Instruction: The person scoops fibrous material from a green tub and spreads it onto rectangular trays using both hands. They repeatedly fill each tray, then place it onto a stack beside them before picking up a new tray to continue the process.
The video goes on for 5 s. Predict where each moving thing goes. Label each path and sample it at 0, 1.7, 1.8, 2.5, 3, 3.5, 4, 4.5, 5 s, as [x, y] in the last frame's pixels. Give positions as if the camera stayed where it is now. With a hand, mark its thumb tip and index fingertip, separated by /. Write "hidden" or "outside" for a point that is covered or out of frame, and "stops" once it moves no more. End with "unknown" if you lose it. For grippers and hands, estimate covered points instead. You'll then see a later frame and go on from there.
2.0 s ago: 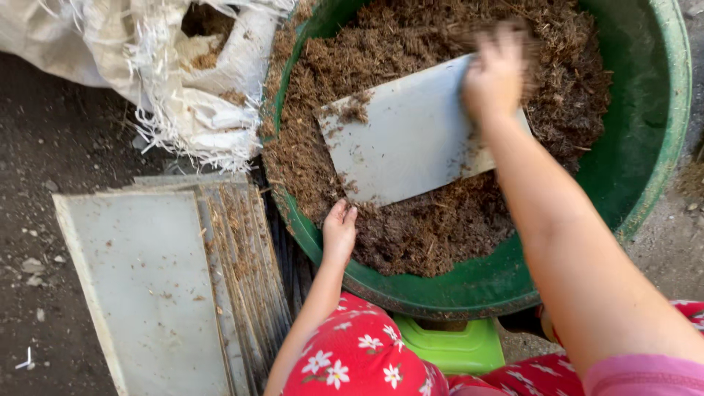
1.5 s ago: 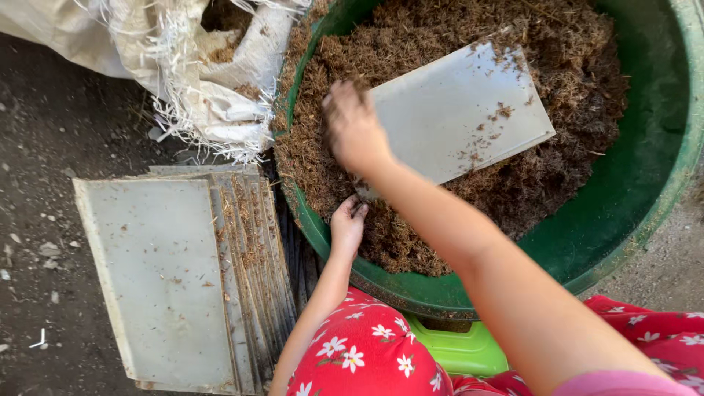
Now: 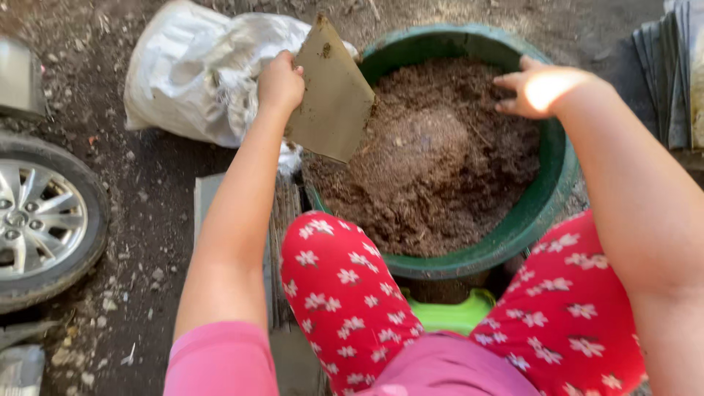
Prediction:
pale gray rectangular tray: [328, 93] [252, 392] [257, 384] [245, 370] stops
left hand: [301, 63]/[292, 53] outside outside [307, 306]/[301, 292] [342, 227]/[328, 203] [337, 246]/[321, 214] [339, 244]/[322, 213] stops

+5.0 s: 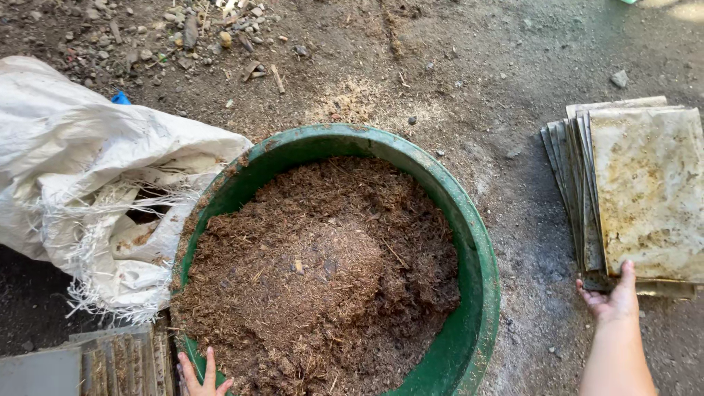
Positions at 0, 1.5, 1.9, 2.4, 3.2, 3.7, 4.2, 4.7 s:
yellow-stained rectangular tray: [649, 194] [620, 212] [623, 205] [676, 217] [282, 283] [294, 278] stops
left hand: [240, 371]/[213, 336] [243, 362]/[216, 328] [238, 359]/[213, 330] [252, 353]/[227, 327] [251, 342]/[228, 319] [252, 347]/[234, 325] [253, 339]/[235, 318] [253, 338]/[235, 316]
right hand: [632, 252]/[614, 258] [652, 281]/[636, 282] [675, 272]/[651, 263] outside [356, 163]/[365, 156] [400, 324]/[422, 291] [340, 390]/[369, 332] [364, 365]/[370, 323]

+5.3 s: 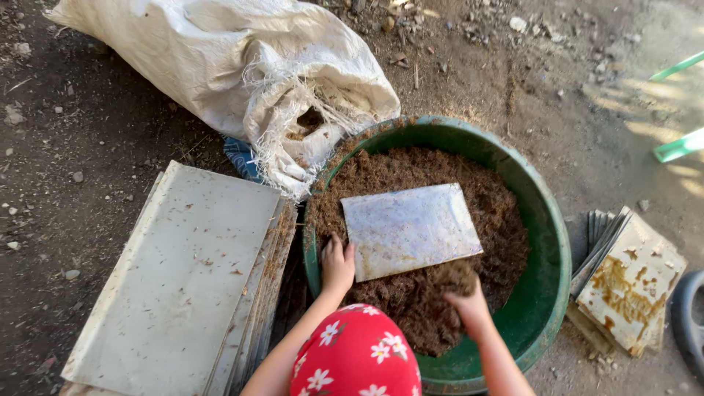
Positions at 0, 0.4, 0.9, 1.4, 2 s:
handful of brown fiber: [459, 282] [362, 244] [481, 230] [364, 234] [368, 234]
left hand: [356, 242]/[336, 228] [355, 261]/[348, 252] [357, 285]/[336, 274] [350, 283]/[334, 268] [351, 290]/[332, 278]
right hand: [442, 294]/[457, 268] [353, 260]/[368, 228] [464, 235]/[469, 226] [361, 240]/[346, 219] [378, 239]/[373, 226]

